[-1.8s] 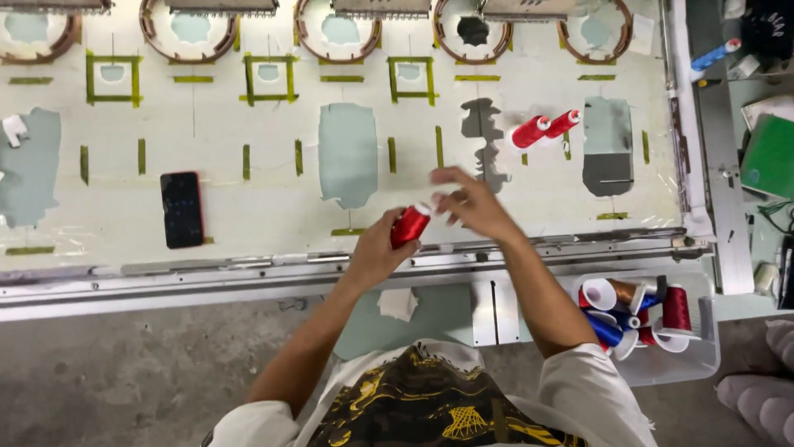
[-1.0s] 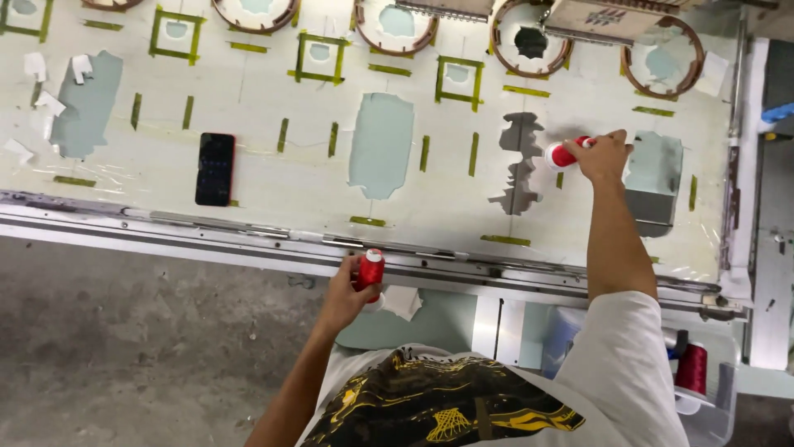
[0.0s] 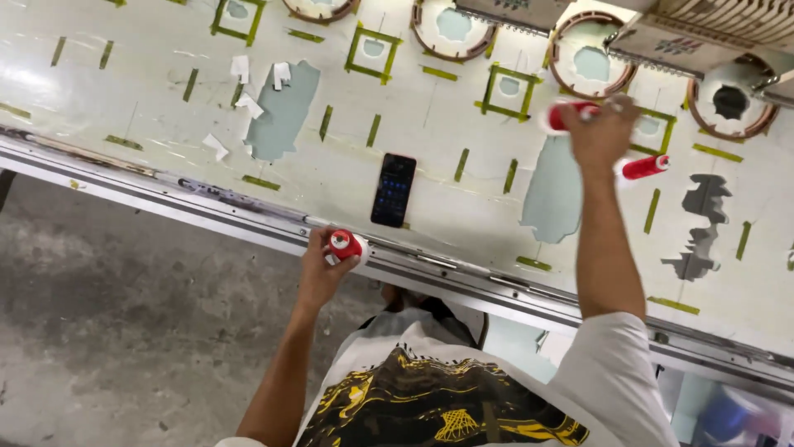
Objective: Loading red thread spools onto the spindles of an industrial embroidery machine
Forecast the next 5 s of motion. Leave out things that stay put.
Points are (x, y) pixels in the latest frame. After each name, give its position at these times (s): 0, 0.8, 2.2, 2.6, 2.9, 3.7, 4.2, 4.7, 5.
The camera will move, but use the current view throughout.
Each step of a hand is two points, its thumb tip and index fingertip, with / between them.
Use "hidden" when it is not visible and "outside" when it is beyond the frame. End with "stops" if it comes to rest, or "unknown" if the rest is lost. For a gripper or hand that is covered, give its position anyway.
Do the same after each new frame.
red thread spool: (344, 245) (259, 61) hidden hidden hidden hidden hidden hidden hidden
red thread spool: (569, 117) (485, 99) stops
left hand: (361, 262)/(339, 236) (313, 104)/(293, 77) outside outside outside outside outside outside outside
right hand: (557, 108)/(589, 118) (495, 234)/(503, 230) outside outside outside outside outside outside outside

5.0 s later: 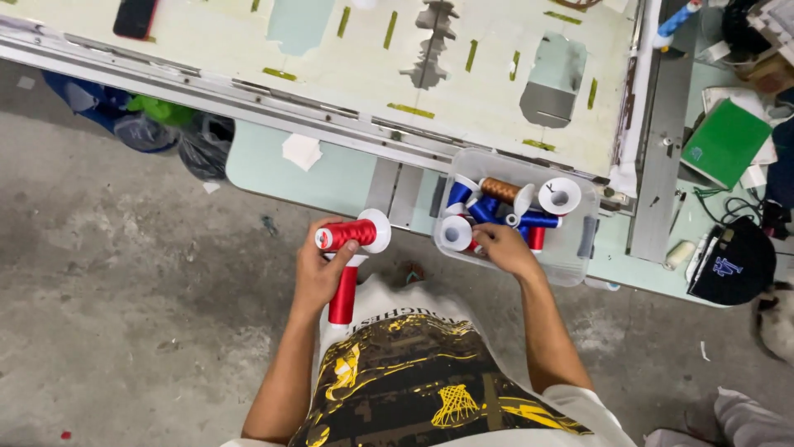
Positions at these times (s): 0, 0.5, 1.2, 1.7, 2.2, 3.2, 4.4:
red thread spool: (350, 233) (393, 212) (343, 233) (259, 219) outside outside outside
red thread spool: (342, 294) (397, 273) (376, 290) (308, 283) (15, 341) outside outside
red thread spool: hidden hidden (488, 208) (548, 184) (490, 141) (49, 59) outside
left hand: (358, 239)/(341, 216) (397, 220)/(377, 198) (345, 239)/(312, 221) (250, 240)/(221, 211) outside outside outside
right hand: (479, 231)/(473, 225) (485, 253)/(479, 236) (501, 222)/(497, 199) (576, 160)/(559, 162) (535, 106)/(514, 100) (64, 58)/(72, 63) outside

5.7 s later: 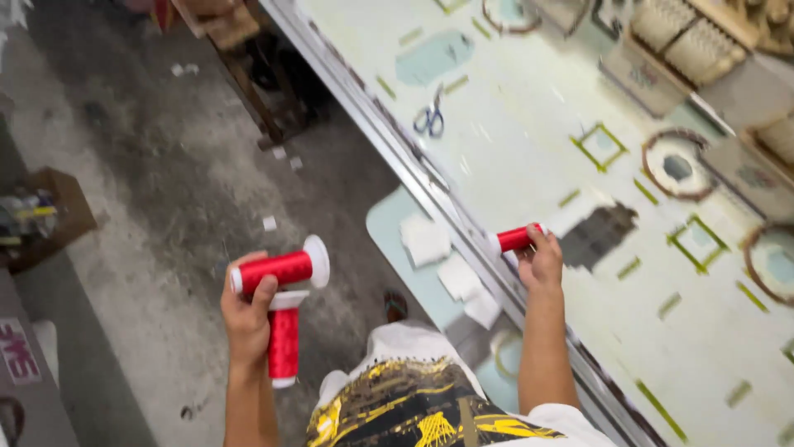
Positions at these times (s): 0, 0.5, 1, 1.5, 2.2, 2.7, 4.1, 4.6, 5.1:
red thread spool: (278, 269) (209, 114) (269, 5) outside outside (304, 172) (520, 406) stops
red thread spool: (283, 341) (205, 165) (242, 38) outside outside (294, 94) outside outside outside
red thread spool: (515, 238) (488, 159) (462, 133) (426, 56) (419, 59) (419, 59) hidden hidden hidden
left hand: (274, 279)/(262, 257) (202, 118)/(200, 109) (266, 4)/outside outside outside (328, 102)/(326, 110) outside outside outside
right hand: (530, 228)/(539, 227) (493, 151)/(508, 157) (482, 116)/(477, 124) (417, 47)/(435, 43) (309, 0)/outside (297, 158)/(320, 179) outside outside outside

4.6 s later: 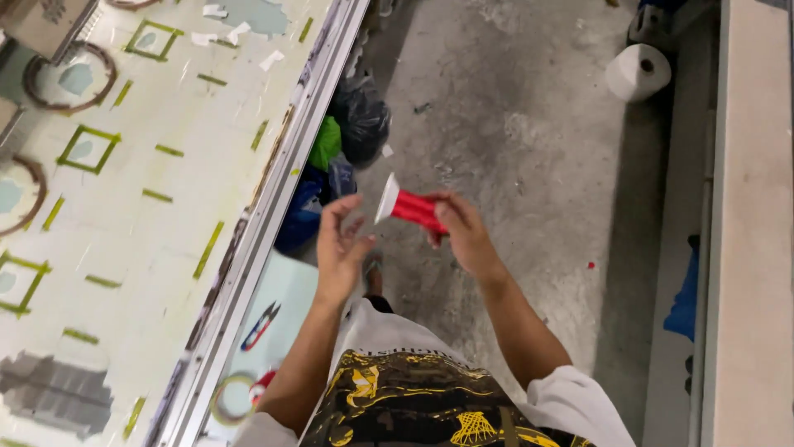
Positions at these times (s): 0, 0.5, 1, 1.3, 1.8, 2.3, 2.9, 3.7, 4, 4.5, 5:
red thread spool: (417, 210) (439, 17) outside outside (348, 6) (358, 99) (245, 129) (217, 134) (229, 147) hidden hidden
left hand: (375, 236)/(355, 206) (438, 57)/(444, 45) outside outside (393, 11)/(396, 15) (339, 97)/(343, 100) (256, 119)/(262, 126) (214, 168)/(218, 169) (218, 148)/(220, 153) (237, 181)/(247, 180) (261, 193)/(267, 193)
right hand: (438, 207)/(425, 201) outside outside outside outside (358, 76)/(340, 80) (242, 102)/(224, 112) (201, 120)/(195, 136) (216, 131)/(208, 144) unknown

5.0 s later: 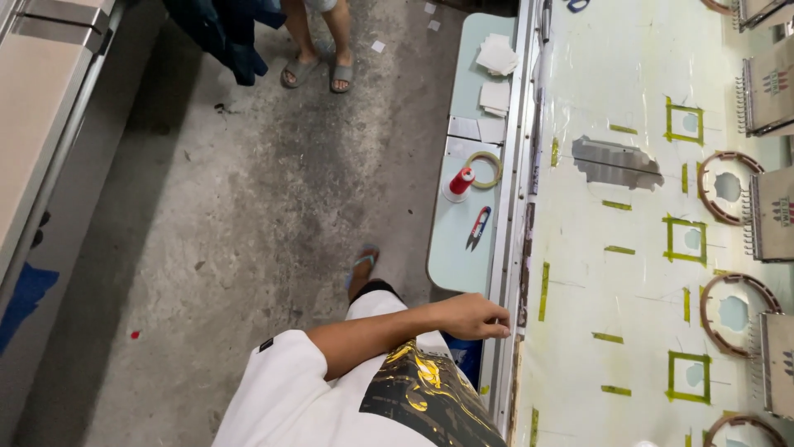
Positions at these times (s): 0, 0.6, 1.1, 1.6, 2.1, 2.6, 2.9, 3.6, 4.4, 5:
red thread spool: (460, 183) (452, 178) (545, 229) (633, 302) (646, 344) (656, 341) stops
left hand: (508, 330)/(502, 333) (379, 198)/(381, 201) (420, 176)/(419, 184) (502, 172)/(500, 180) (521, 143)/(514, 152) (547, 47)/(549, 52) outside outside (383, 282)/(381, 286) outside
right hand: (629, 398)/(674, 411) (443, 186)/(470, 164) (564, 237)/(570, 246) (635, 310)/(650, 331) (647, 350)/(672, 367) (622, 303)/(652, 335) (548, 235)/(556, 270) (437, 252)/(435, 250) (360, 320)/(362, 318) (255, 384)/(256, 377)

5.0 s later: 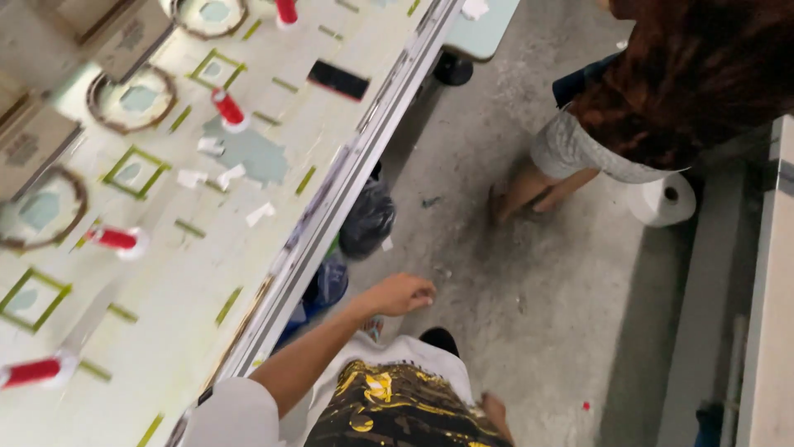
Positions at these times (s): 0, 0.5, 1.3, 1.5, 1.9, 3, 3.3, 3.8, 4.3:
left hand: (433, 302)/(434, 296) (532, 159)/(530, 161) outside outside outside outside outside outside outside
right hand: (482, 372)/(481, 376) (547, 274)/(546, 272) outside outside outside outside outside outside outside

